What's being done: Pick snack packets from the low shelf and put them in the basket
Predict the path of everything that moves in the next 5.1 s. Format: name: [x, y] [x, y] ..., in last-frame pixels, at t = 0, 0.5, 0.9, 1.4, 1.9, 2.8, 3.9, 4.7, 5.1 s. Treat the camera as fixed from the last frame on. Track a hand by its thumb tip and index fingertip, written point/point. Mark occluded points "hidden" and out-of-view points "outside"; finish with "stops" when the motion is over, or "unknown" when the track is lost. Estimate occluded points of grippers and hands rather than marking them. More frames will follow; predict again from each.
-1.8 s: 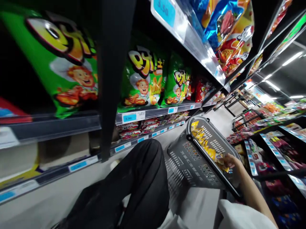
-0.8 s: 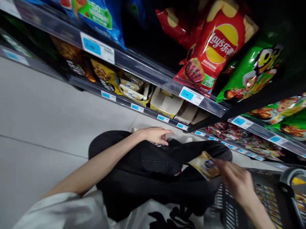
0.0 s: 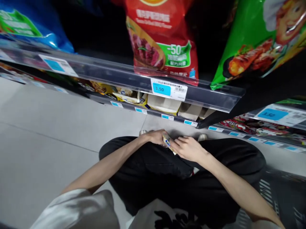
small pale yellow snack packet with blue logo: [169, 144] [170, 138] [177, 130] [181, 130] [186, 127] stops
right hand: [175, 147]/[170, 142] [177, 136]/[176, 136] [185, 120]/[186, 120] [187, 118]/[185, 124] [194, 116]/[191, 121] [194, 116]/[192, 122] [193, 117]/[190, 121] stops

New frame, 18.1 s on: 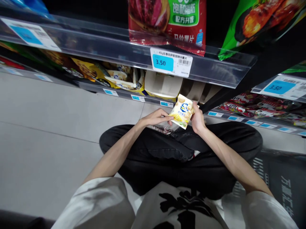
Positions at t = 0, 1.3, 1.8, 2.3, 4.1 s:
right hand: [193, 102]/[187, 106] [182, 139]/[182, 137] [182, 140]/[180, 137] stops

